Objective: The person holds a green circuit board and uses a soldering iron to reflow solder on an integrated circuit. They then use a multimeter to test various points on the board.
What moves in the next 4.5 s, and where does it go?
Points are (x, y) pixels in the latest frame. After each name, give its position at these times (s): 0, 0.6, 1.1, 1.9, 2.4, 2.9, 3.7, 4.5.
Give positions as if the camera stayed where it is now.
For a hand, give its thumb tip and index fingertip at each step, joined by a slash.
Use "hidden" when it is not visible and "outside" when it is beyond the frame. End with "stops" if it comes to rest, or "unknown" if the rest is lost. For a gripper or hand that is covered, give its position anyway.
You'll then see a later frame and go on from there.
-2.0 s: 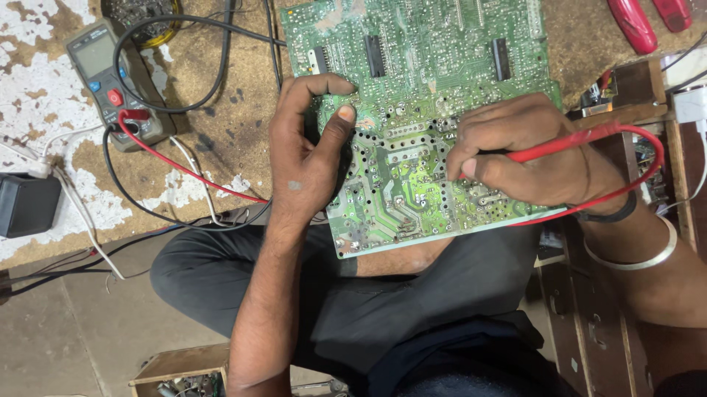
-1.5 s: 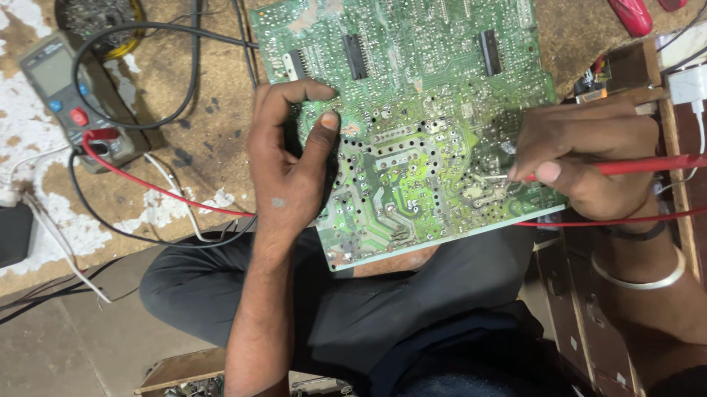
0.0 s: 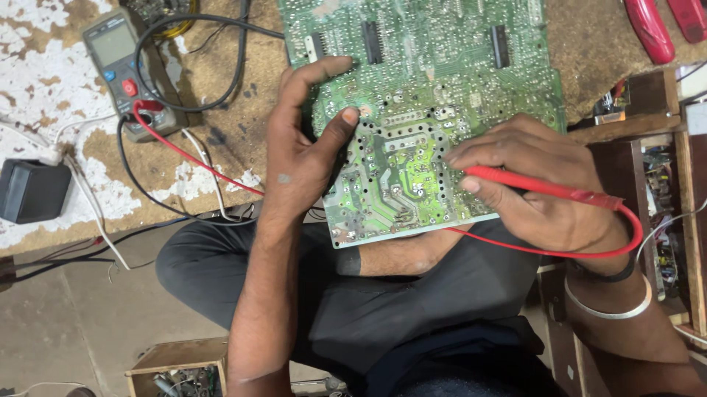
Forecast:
red multimeter probe: (532, 185) (527, 162) (531, 163) (537, 151) (538, 151) (535, 150) (548, 141) (551, 139)
right hand: (464, 181)/(463, 162) (463, 179)/(461, 168) (460, 180)/(457, 169) (465, 174)/(460, 162) (464, 173)/(458, 165) (461, 173)/(456, 161) (468, 169)/(462, 160) (473, 164)/(471, 157)

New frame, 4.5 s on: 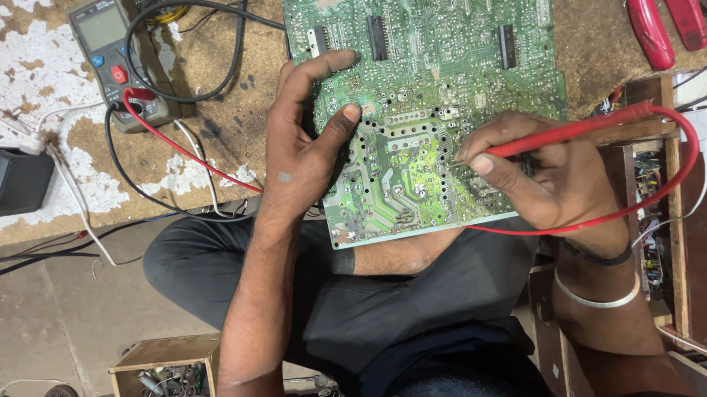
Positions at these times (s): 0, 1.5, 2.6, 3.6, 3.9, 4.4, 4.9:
green circuit board: (431, 88) (430, 86) (427, 92) (419, 96) (422, 96) (421, 98) (418, 102)
red multimeter probe: (552, 137) (555, 124) (535, 175) (497, 214) (495, 217) (481, 220) (477, 219)
left hand: (362, 110)/(348, 67) (361, 109)/(346, 66) (356, 114)/(340, 64) (351, 116)/(334, 63) stops
right hand: (473, 161)/(470, 154) (473, 151)/(470, 145) (460, 192)/(458, 182) (428, 216)/(425, 207) (430, 226)/(421, 212) (419, 221)/(413, 211) (413, 218)/(406, 202)

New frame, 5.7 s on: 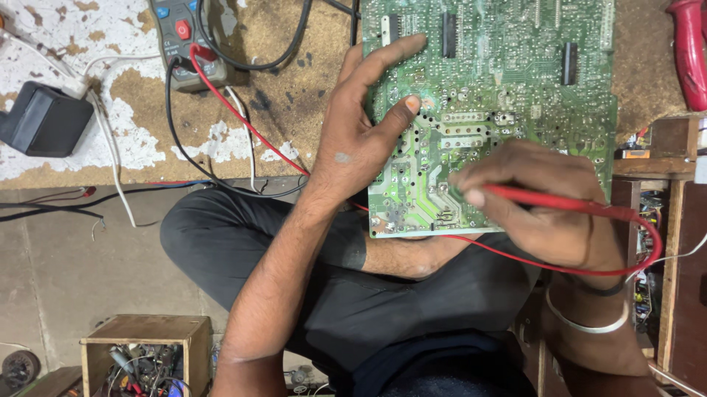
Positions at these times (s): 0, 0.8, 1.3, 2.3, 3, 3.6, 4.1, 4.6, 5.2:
green circuit board: (492, 94) (504, 91) (502, 92) (510, 86) (506, 91) (503, 91) (500, 92) (499, 94) (508, 96)
red multimeter probe: (548, 201) (590, 158) (536, 200) (657, 149) (653, 154) (609, 73) outside (565, 154) (513, 176)
left hand: (418, 104)/(418, 50) (433, 104)/(432, 42) (430, 103)/(430, 43) (431, 97)/(438, 48) (429, 99)/(437, 53) (426, 98)/(433, 51) (424, 98)/(431, 52) (416, 95)/(432, 55) (436, 120)/(433, 54)
right hand: (463, 200)/(462, 195) (510, 151)/(507, 133) (477, 171)/(481, 149) (591, 127)/(589, 115) (579, 132)/(578, 117) (552, 98)/(566, 111) (677, 122)/(603, 120) (505, 141)/(505, 113) (474, 163)/(476, 139)

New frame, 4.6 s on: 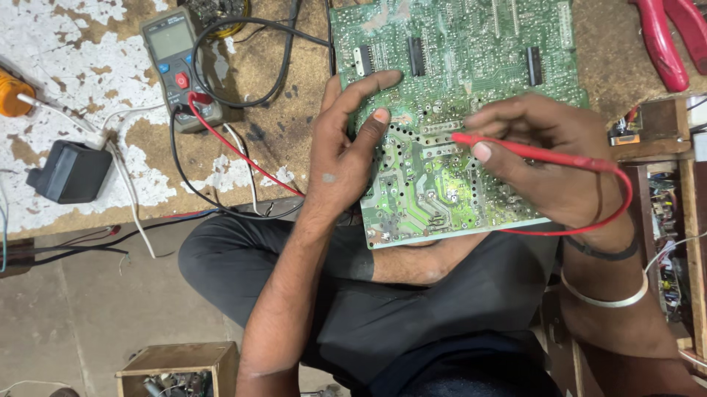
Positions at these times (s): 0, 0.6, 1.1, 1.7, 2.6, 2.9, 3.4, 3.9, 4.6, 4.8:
red multimeter probe: (528, 152) (482, 177) (479, 169) (504, 166) (533, 148) (542, 150) (554, 155) (574, 152) (588, 141) (575, 150)
left hand: (387, 113)/(396, 76) (408, 133)/(396, 75) (410, 136)/(374, 63) (407, 131)/(349, 55) (406, 128)/(378, 80) stops
right hand: (472, 146)/(470, 120) (446, 169)/(443, 147) (439, 155)/(433, 139) (460, 146)/(461, 136) (495, 125)/(500, 116) (499, 122)/(506, 116) (502, 129)/(506, 125) (539, 121)/(528, 121) (522, 122)/(535, 117) (515, 130)/(530, 126)

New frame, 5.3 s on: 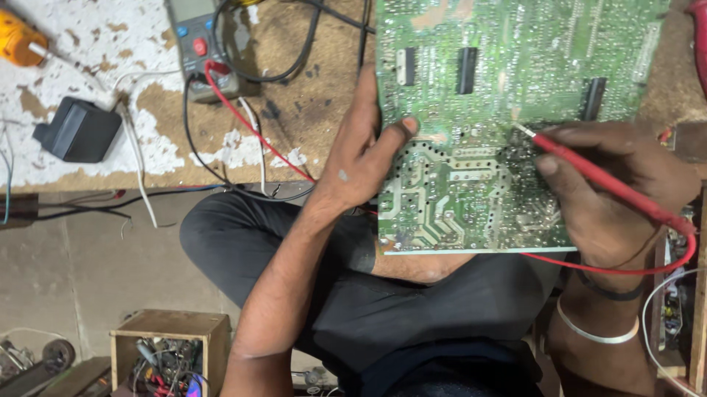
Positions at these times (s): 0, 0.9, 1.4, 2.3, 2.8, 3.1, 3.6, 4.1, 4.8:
red multimeter probe: (600, 178) (496, 188) (493, 175) (499, 166) (507, 165) (504, 161) (511, 164) (504, 173) (517, 161)
left hand: (410, 123)/(400, 64) (394, 122)/(387, 55) (394, 123)/(385, 62) (400, 119)/(391, 65) (398, 121)/(394, 63) (398, 119)/(392, 58) (401, 117)/(393, 63) (398, 119)/(389, 57) (398, 119)/(397, 65)
right hand: (535, 155)/(557, 144) (443, 163)/(451, 155) (440, 151)/(445, 141) (447, 149)/(453, 136) (448, 146)/(452, 132) (449, 144)/(451, 131) (453, 146)/(455, 132) (450, 150)/(452, 139) (464, 138)/(469, 127)

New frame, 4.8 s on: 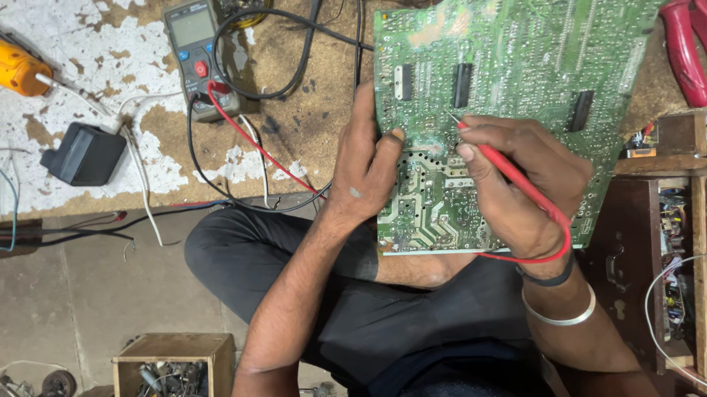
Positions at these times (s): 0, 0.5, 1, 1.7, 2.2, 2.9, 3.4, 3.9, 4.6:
red multimeter probe: (508, 169) (501, 167) (493, 176) (490, 178) (497, 175) (506, 177) (501, 177) (508, 173) (508, 168)
left hand: (393, 132)/(390, 81) (411, 123)/(400, 81) (418, 120)/(400, 85) (352, 138)/(390, 81) (353, 136)/(388, 79) (367, 134)/(389, 82) (369, 131)/(388, 79) (390, 117)/(393, 86) (411, 134)/(393, 85)
right hand: (457, 149)/(461, 138) (455, 150)/(463, 133) (444, 158)/(450, 145) (442, 157)/(447, 146) (448, 154)/(458, 143) (452, 154)/(462, 144) (445, 156)/(457, 144) (456, 153)/(465, 143) (451, 148)/(458, 140)

